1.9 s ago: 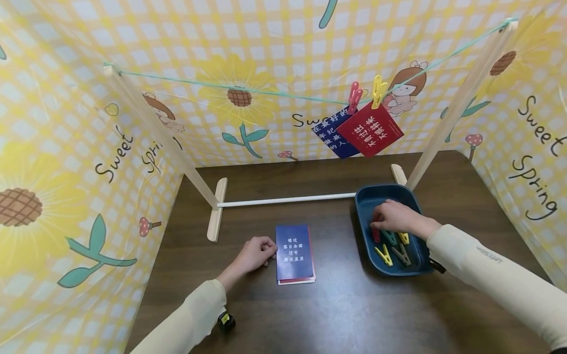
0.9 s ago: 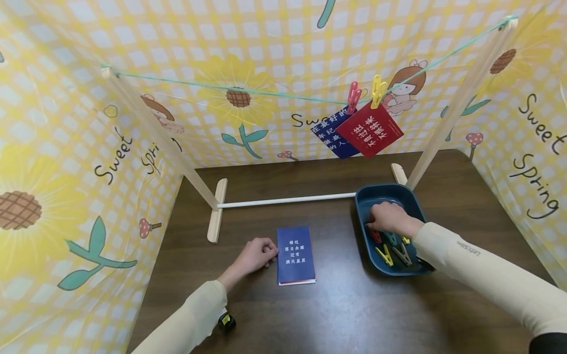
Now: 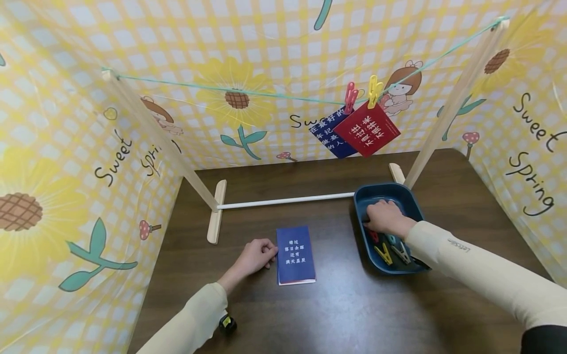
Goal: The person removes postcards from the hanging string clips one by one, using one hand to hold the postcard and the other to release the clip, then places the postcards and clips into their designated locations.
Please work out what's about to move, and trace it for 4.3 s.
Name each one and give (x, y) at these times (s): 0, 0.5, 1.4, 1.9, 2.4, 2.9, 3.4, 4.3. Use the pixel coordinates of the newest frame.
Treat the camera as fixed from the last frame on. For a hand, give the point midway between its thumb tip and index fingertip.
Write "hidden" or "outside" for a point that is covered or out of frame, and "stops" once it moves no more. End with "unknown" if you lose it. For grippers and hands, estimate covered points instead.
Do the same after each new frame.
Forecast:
left hand: (268, 251) (267, 251) (269, 230) (275, 220) (285, 214) (290, 210) (296, 197) (308, 166)
right hand: (356, 224) (359, 221) (358, 223) (354, 201) (355, 175) (358, 157) (355, 134) (342, 88)

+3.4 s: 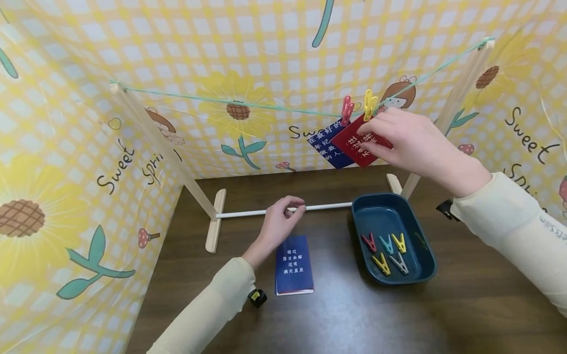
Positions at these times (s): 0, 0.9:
left hand: (295, 205) (306, 174)
right hand: (351, 144) (339, 101)

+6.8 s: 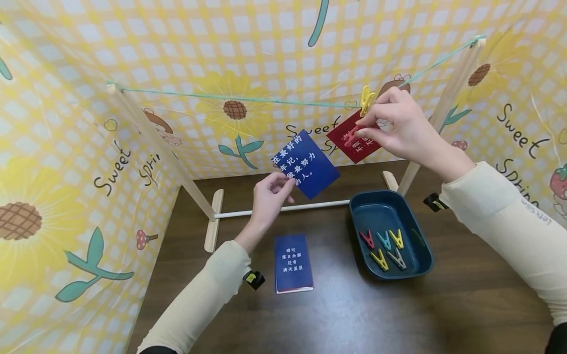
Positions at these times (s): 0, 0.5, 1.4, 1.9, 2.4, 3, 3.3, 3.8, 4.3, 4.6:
blue postcard with large white text: (306, 164) (302, 174) (301, 193) (300, 206) (299, 219) (293, 233) (293, 238) (291, 249) (291, 256) (291, 258)
red clothespin: (351, 136) (353, 153) (362, 172) (365, 185) (368, 197) (369, 206) (371, 207) (375, 211) (376, 217) (376, 220)
left hand: (285, 182) (281, 189) (279, 201) (277, 210) (275, 220) (269, 231) (269, 236) (269, 245) (268, 251) (267, 254)
right hand: (350, 133) (350, 149) (355, 169) (357, 181) (358, 192) (357, 201) (357, 202) (361, 207) (363, 212) (363, 213)

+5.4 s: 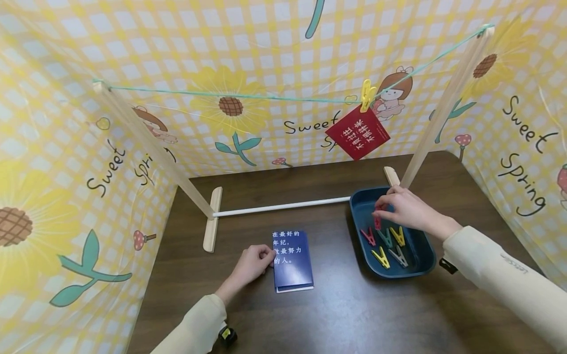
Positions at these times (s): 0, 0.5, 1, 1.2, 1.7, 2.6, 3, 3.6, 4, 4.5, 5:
red clothespin: (377, 220) (374, 218) (368, 217) (366, 217) (363, 217) (363, 221) stops
left hand: (266, 255) (265, 255) (264, 256) (264, 256) (263, 258) (264, 259) (265, 259) (264, 258) (262, 257) (266, 252) (271, 240)
right hand: (363, 213) (360, 211) (354, 210) (353, 211) (351, 211) (350, 213) (351, 214) (355, 215) (360, 219) (360, 221) (363, 212)

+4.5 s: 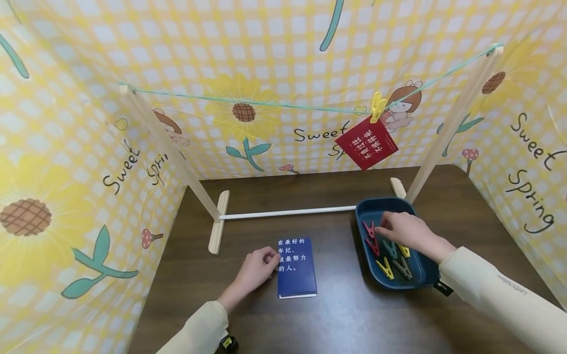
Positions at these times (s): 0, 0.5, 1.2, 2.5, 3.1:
left hand: (271, 256) (277, 244) (289, 205) (327, 165) (331, 152)
right hand: (366, 229) (369, 220) (376, 203) (389, 127) (368, 101)

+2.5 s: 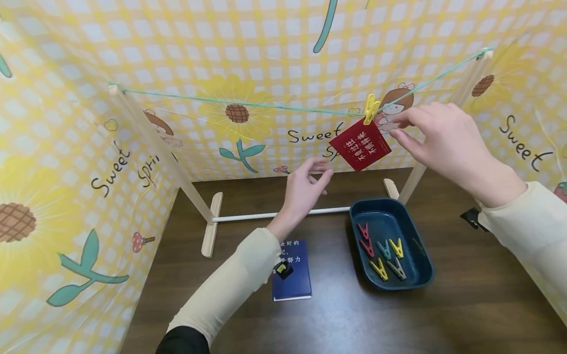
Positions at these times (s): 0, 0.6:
left hand: (321, 167) (325, 154)
right hand: (382, 129) (361, 103)

